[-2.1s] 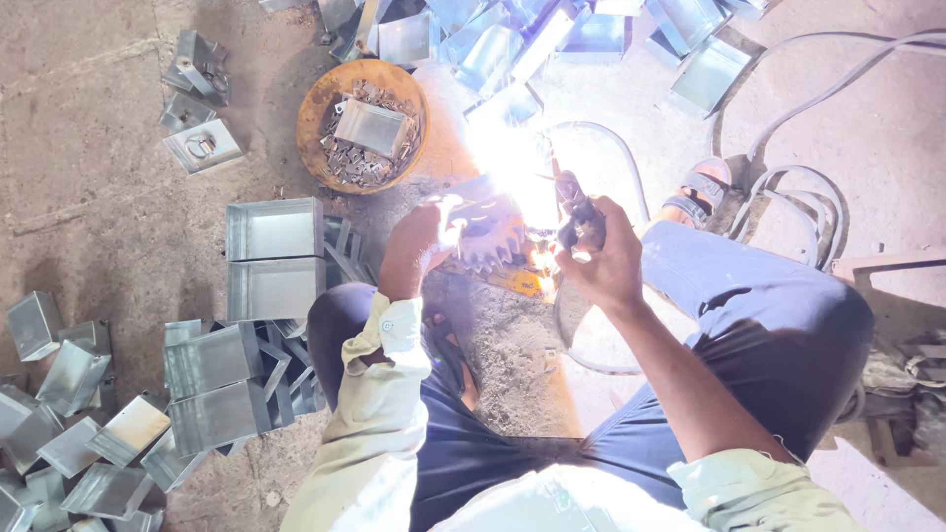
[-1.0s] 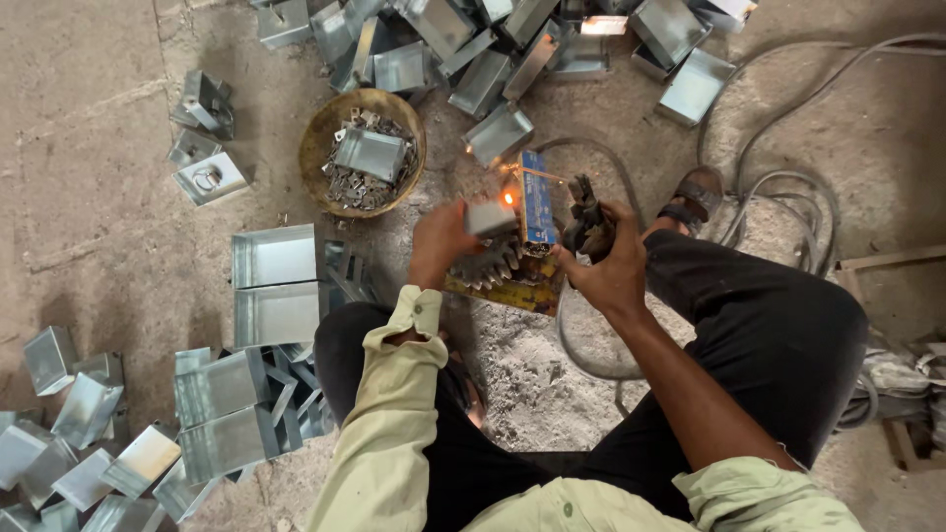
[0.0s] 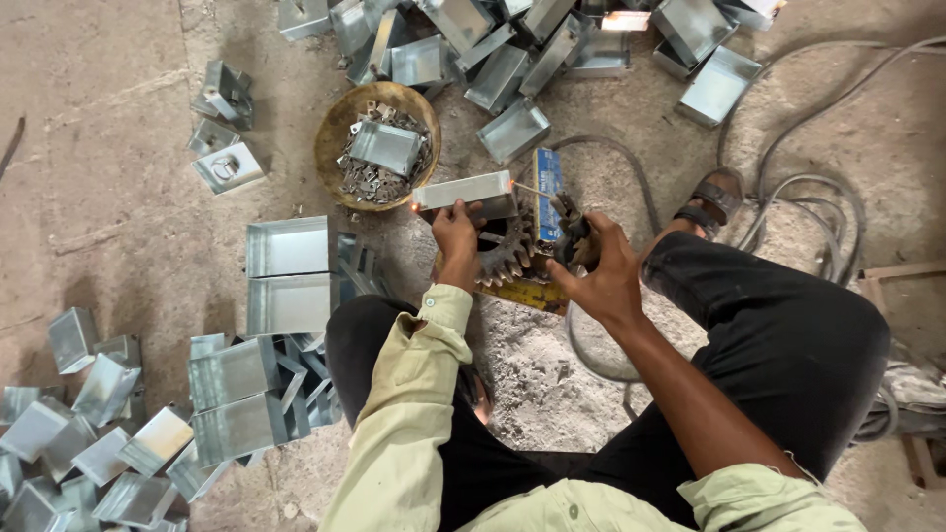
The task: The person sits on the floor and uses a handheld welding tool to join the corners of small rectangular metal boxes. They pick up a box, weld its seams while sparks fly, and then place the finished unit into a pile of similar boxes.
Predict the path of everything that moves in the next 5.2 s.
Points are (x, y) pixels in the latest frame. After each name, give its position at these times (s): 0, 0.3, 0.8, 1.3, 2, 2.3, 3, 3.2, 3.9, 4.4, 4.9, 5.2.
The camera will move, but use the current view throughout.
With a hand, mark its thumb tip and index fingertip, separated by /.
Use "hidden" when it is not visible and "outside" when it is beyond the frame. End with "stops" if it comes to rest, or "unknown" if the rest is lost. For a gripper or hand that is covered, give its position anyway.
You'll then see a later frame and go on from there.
handheld welding electrode holder: (573, 236) (573, 234) (581, 230) (580, 230) (588, 220) (602, 215) (625, 218) (610, 219) (626, 200) (627, 221) (617, 219) (628, 218)
small rectangular metal box: (464, 197) (460, 197) (464, 198) (465, 198) (455, 202) (458, 195) (280, 229) (134, 385) (204, 466) (242, 510) stops
small rectangular metal box: hidden hidden hidden hidden hidden hidden hidden (375, 434) (375, 434) (399, 416) (367, 354) (318, 259)
left hand: (461, 201)/(467, 200) (463, 200)/(471, 202) (461, 201)/(468, 203) (463, 201)/(469, 204) (459, 206)/(465, 208) (456, 197)/(461, 198) (280, 242)/(297, 243) (155, 377)/(163, 374) (436, 445)/(437, 437) (444, 432)/(444, 423) (363, 382)/(355, 351) (304, 291)/(310, 254)
right hand: (552, 264)/(586, 212) (551, 262)/(585, 216) (556, 256)/(595, 210) (554, 256)/(591, 211) (560, 243)/(602, 205) (570, 234)/(620, 197) (606, 227)/(636, 193) (598, 209)/(612, 214) (614, 208)/(633, 191) (605, 229)/(646, 192) (598, 216)/(633, 180) (609, 215)/(644, 181)

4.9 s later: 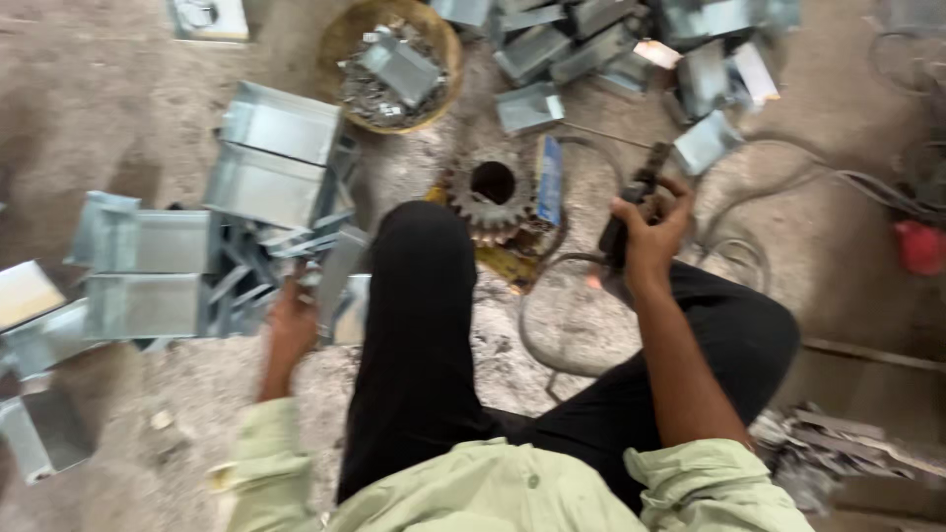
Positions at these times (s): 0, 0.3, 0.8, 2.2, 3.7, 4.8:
handheld welding electrode holder: (633, 211) (650, 213) (633, 210) (603, 212) (631, 205) (603, 214)
small rectangular metal box: (338, 269) (376, 136) (502, 170) (501, 169) (510, 138) (487, 146)
left hand: (309, 299)/(309, 265) (313, 172)/(334, 134) (471, 167)/(477, 151) (448, 88)/(452, 73) (497, 161)/(480, 141) (481, 144)/(482, 149)
right hand: (618, 203)/(659, 180) (637, 204)/(674, 184) (599, 220)/(656, 194) (574, 229)/(622, 197) (594, 216)/(650, 200) (578, 234)/(621, 198)

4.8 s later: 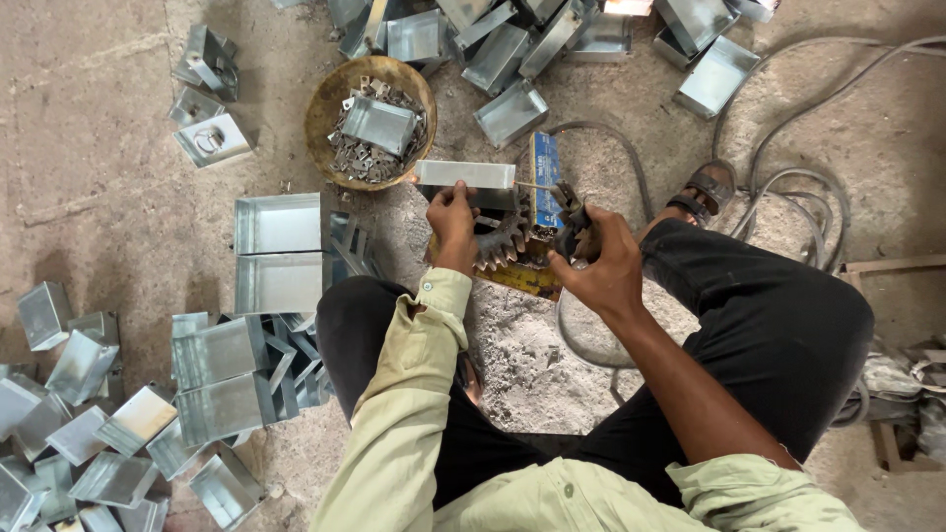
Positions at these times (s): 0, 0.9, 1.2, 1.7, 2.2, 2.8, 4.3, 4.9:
handheld welding electrode holder: (573, 228) (592, 214) (594, 218) (598, 219) (581, 222) (582, 222) (573, 219) (572, 219)
small rectangular metal box: (466, 183) (467, 180) (465, 195) (476, 202) (489, 206) (481, 209) stops
left hand: (461, 182)/(464, 186) (456, 182)/(460, 190) (452, 184)/(457, 186) (470, 206)/(481, 188) (478, 188)/(482, 162) (441, 188)/(442, 176) (441, 184)/(432, 170) (444, 188)/(441, 178)
right hand: (555, 254)/(586, 207) (567, 240)/(603, 201) (567, 243)/(608, 201) (572, 245)/(614, 204) (559, 251)/(597, 203) (557, 246)/(594, 198) (549, 248)/(588, 201) (549, 248)/(584, 201)

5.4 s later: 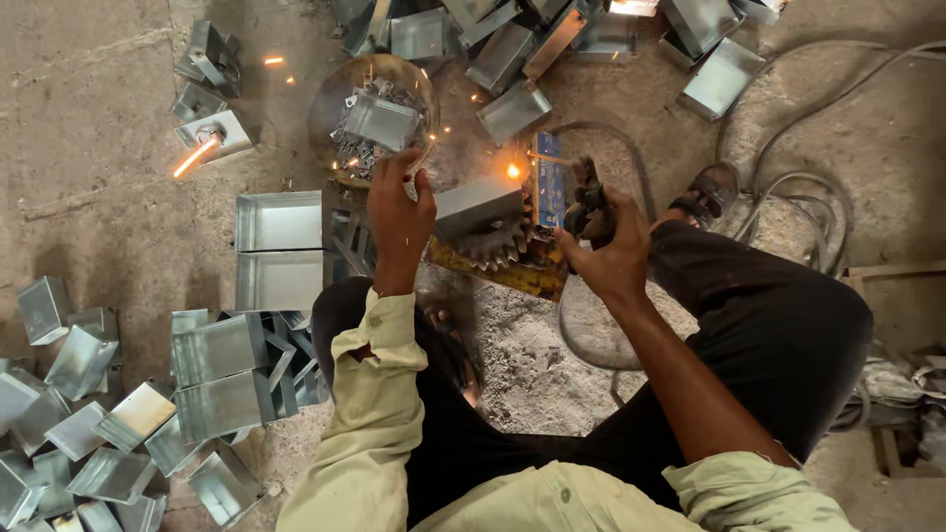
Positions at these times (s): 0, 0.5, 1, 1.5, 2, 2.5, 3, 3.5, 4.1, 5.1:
handheld welding electrode holder: (588, 204) (588, 208) (583, 212) (573, 215) (583, 217) (578, 214) (575, 214) (574, 210) (580, 215) (596, 205)
small rectangular metal box: (476, 205) (490, 197) (465, 181) (465, 179) (466, 179) (467, 179) (464, 179) (463, 174) (467, 179) (460, 179)
left hand: (422, 173)/(415, 152) (480, 216)/(473, 192) (461, 179)/(456, 175) (460, 183)/(465, 187) (463, 180)/(465, 188) (462, 181)/(465, 188) (462, 181)/(465, 188) (464, 181)/(467, 188) (463, 182)/(466, 187) (456, 181)/(460, 181)
right hand: (560, 230)/(601, 192) (559, 230)/(601, 191) (555, 237)/(596, 191) (548, 241)/(584, 189) (554, 237)/(595, 190) (554, 241)/(590, 191) (553, 240)/(586, 195) (555, 239)/(581, 194) (553, 239)/(589, 193) (563, 229)/(612, 189)

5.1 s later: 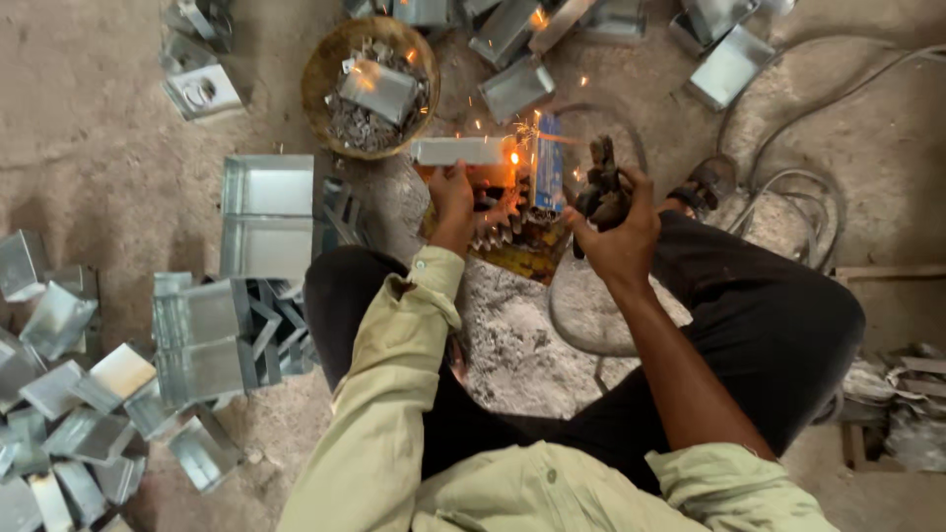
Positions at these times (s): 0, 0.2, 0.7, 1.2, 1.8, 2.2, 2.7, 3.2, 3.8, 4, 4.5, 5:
handheld welding electrode holder: (602, 189) (600, 193) (628, 187) (625, 185) (631, 181) (610, 179) (656, 179) (624, 174) (586, 185) stops
small rectangular metal box: (464, 160) (467, 166) (419, 154) outside (114, 402) stops
small rectangular metal box: hidden hidden (325, 364) (325, 364) (355, 341) (371, 343) (296, 183) (497, 150) (503, 149) (488, 161) stops
left hand: (461, 162)/(465, 162) (464, 170)/(467, 170) (409, 149)/(409, 147) (138, 423)/(137, 407) (409, 364)/(405, 351) (375, 351)/(366, 344) (329, 225)/(271, 200) (495, 172)/(500, 132) (495, 173)/(493, 119) (455, 132)/(444, 91) (425, 112)/(416, 97) (424, 112)/(414, 100)
right hand: (567, 213)/(619, 173) (569, 214)/(618, 172) (598, 208)/(639, 171) (615, 188)/(626, 196) (613, 194)/(646, 159) (589, 191)/(626, 152) (677, 148)/(645, 163) (588, 197)/(641, 154) (561, 215)/(605, 153) stops

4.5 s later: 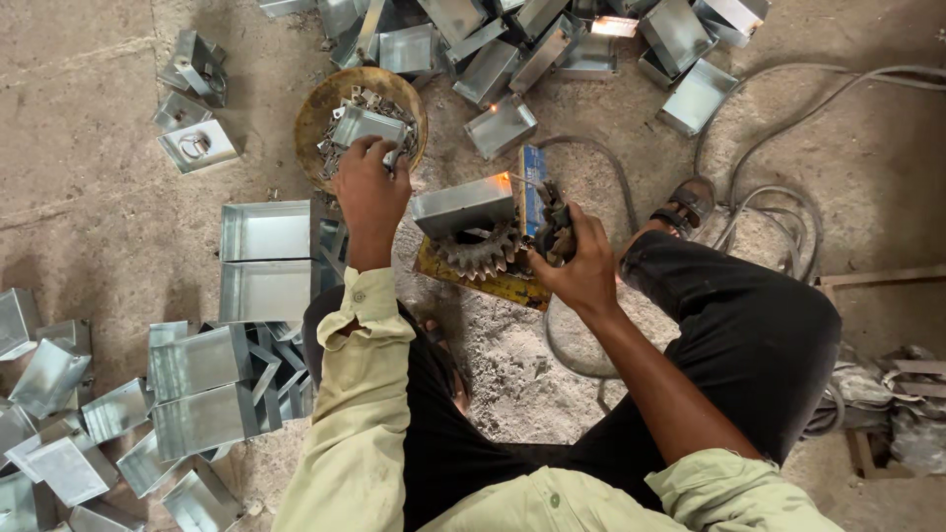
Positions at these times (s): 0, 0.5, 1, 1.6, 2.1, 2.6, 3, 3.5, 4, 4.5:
small rectangular metal box: (463, 205) (463, 205) (463, 205) (481, 202) (455, 192) (458, 188) (456, 184) (459, 189) (455, 181) (464, 187)
left hand: (403, 160)/(394, 146) (402, 160)/(392, 149) (400, 158)/(385, 145) (470, 216)/(462, 193) (451, 188)/(445, 185) (455, 185)/(452, 194) stops

